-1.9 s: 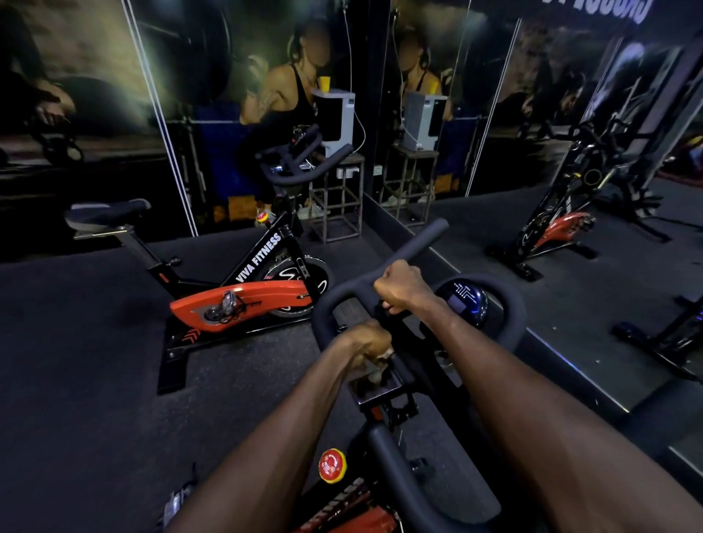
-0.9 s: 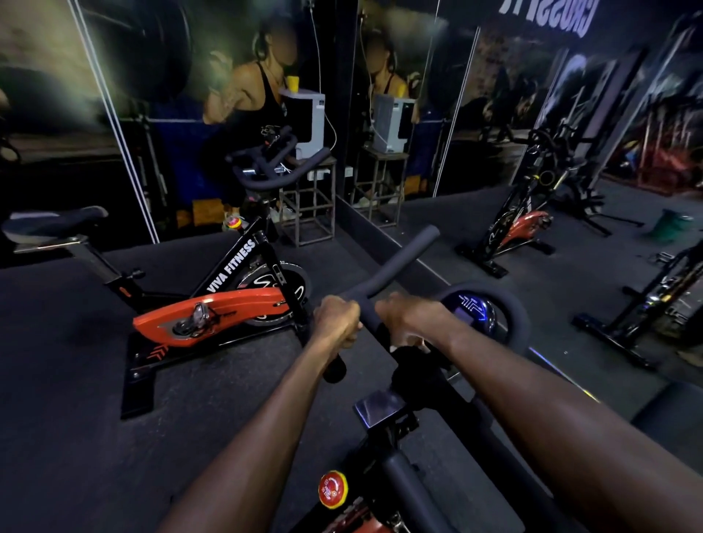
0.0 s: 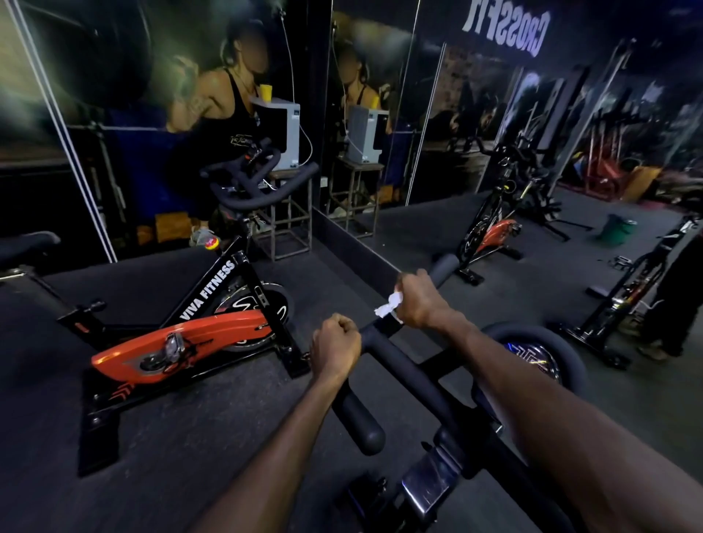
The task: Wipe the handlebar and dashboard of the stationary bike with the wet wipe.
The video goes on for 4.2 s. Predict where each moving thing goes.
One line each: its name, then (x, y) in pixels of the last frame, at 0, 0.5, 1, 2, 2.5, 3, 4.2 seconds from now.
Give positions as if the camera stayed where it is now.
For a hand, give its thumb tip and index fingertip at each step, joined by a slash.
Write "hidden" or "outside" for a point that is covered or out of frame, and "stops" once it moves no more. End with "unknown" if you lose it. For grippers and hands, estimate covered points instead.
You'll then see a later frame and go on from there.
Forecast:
white wet wipe: (389, 306) (374, 311) (401, 294) (408, 296) (412, 296) (397, 314) (430, 261)
left hand: (346, 329)/(357, 332) (363, 318)/(357, 322) (398, 298)/(402, 300) (394, 294)/(401, 299) (377, 293)/(388, 290) (382, 287)/(390, 286) (416, 275)/(424, 279)
right hand: (395, 308)/(398, 296) (391, 317)/(382, 306) (404, 291)/(407, 285) (429, 275)/(432, 262) (422, 291)/(428, 281) (395, 315)/(399, 317) (377, 319)/(388, 304)

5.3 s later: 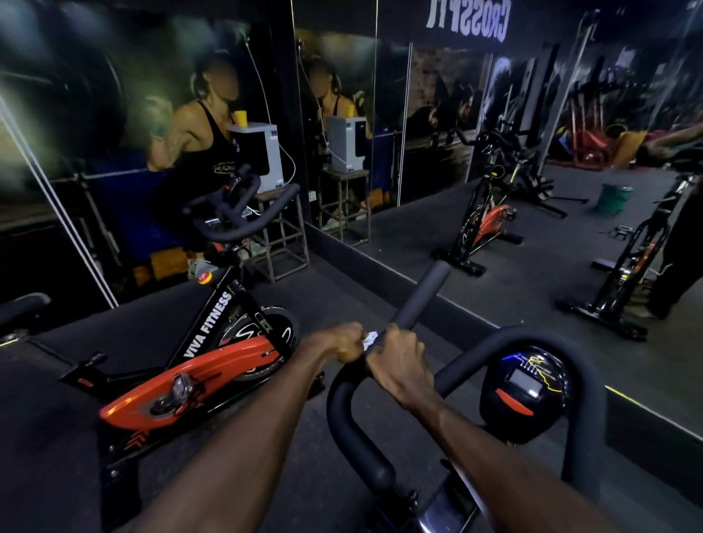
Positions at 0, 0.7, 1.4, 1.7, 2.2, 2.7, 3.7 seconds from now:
white wet wipe: (369, 340) (342, 365) (328, 412) (342, 421) (370, 438) (353, 432) (419, 314)
left hand: (360, 350)/(359, 355) (335, 373)/(337, 376) (343, 427)/(339, 424) (372, 473)/(365, 484) (335, 403)/(363, 459) (333, 432)/(345, 449) (359, 348)/(362, 348)
right hand: (384, 347)/(385, 341) (382, 347)/(387, 336) (376, 356)/(377, 346) (373, 389)/(368, 380) (381, 447)/(387, 454) (359, 437)/(369, 437) (428, 309)/(432, 292)

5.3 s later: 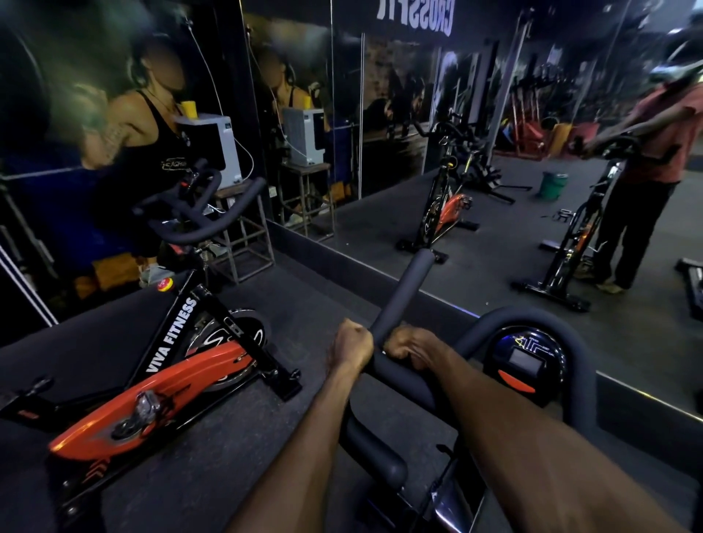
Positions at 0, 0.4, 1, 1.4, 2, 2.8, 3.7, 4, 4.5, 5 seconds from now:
white wet wipe: hidden (360, 339) (358, 407) (355, 404) (383, 436) outside hidden hidden hidden hidden
left hand: (360, 332)/(362, 332) (346, 362)/(352, 366) (326, 384)/(331, 387) (325, 378)/(328, 394) (331, 458)/(345, 464) outside unknown
right hand: (392, 337)/(388, 338) (359, 341)/(370, 340) (369, 471)/(351, 478) (351, 410)/(350, 423) (388, 445)/(395, 427) outside unknown

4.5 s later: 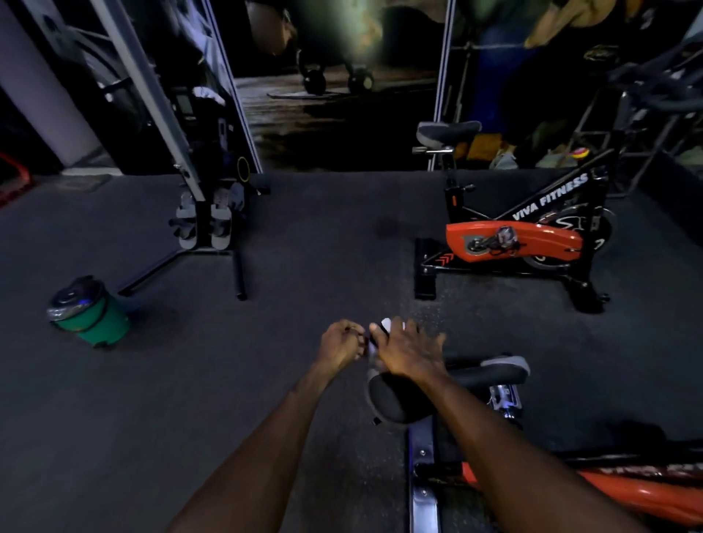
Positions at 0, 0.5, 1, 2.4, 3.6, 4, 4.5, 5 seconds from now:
white wet wipe: (382, 331) (380, 345) (373, 401) (463, 383) (391, 276) (372, 221) (406, 171) (449, 130)
left hand: (352, 334)/(362, 336) (368, 334)/(371, 341) (370, 342)/(370, 344) (418, 338)/(416, 335) (391, 276)/(387, 275) (371, 216)/(371, 211) (409, 162)/(408, 164) (458, 116)/(453, 125)
right hand: (374, 328)/(394, 326) (356, 364)/(381, 336) (349, 432)/(366, 393) (424, 358)/(478, 386) (382, 277)/(394, 273) (376, 216)/(373, 218) (412, 166)/(413, 169) (451, 130)/(453, 126)

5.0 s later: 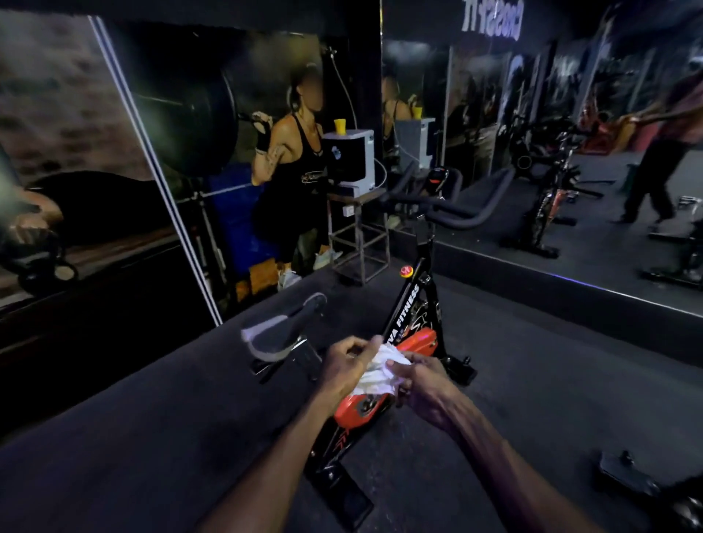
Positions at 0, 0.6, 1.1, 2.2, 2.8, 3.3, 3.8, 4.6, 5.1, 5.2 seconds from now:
white wet wipe: (381, 370) (418, 284) (436, 253) (436, 216) (429, 211) (444, 215) (453, 215) (468, 227) stops
left hand: (379, 342)/(376, 356) (395, 264)/(399, 276) (437, 247)/(437, 240) (420, 206)/(419, 208) (419, 208)/(424, 208) (435, 208)/(438, 211) (439, 208)/(442, 213) (445, 208)/(447, 214) stops
right hand: (384, 368)/(384, 361) (436, 275)/(426, 278) (445, 248)/(444, 246) (427, 217)/(435, 219) (422, 211)/(431, 220) (446, 212)/(451, 222) (460, 218)/(455, 218) (484, 217)/(466, 218) (477, 224)/(468, 216) (476, 223)/(470, 217)

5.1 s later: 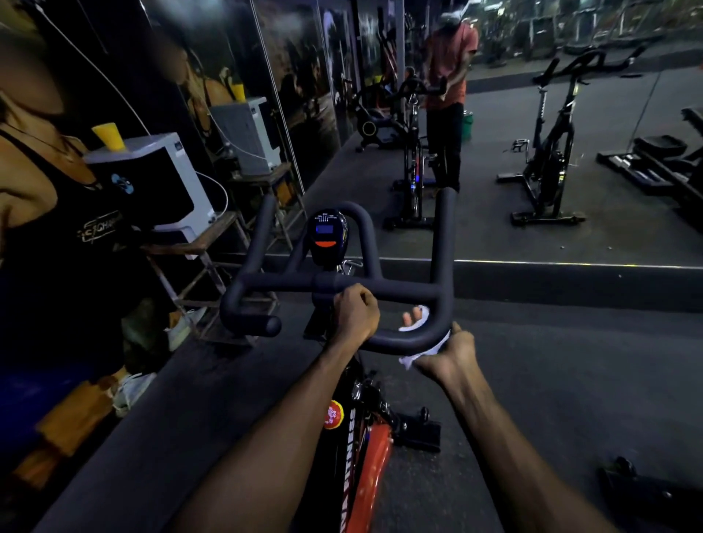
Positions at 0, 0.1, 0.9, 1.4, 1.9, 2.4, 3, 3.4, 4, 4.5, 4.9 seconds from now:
white wet wipe: (423, 340) (428, 336) (345, 340) (458, 329) (427, 314) (440, 261) (437, 254) (436, 213) (459, 203) (417, 210) (449, 204)
left hand: (364, 296)/(372, 301) (365, 298)/(374, 302) (339, 290)/(350, 292) (359, 298)/(371, 300) (399, 285)/(401, 294) (419, 274)/(416, 277) (424, 269)/(409, 279) (416, 267)/(405, 275) (415, 266)/(402, 274) stops
right hand: (441, 318)/(423, 310) (438, 316)/(426, 309) (337, 352)/(344, 337) (453, 342)/(446, 330) (442, 329)/(429, 315) (458, 265)/(446, 265) (449, 258)/(437, 253) (445, 217)/(437, 215) (453, 217)/(457, 222) (450, 199)/(435, 205) (453, 203)/(433, 206)

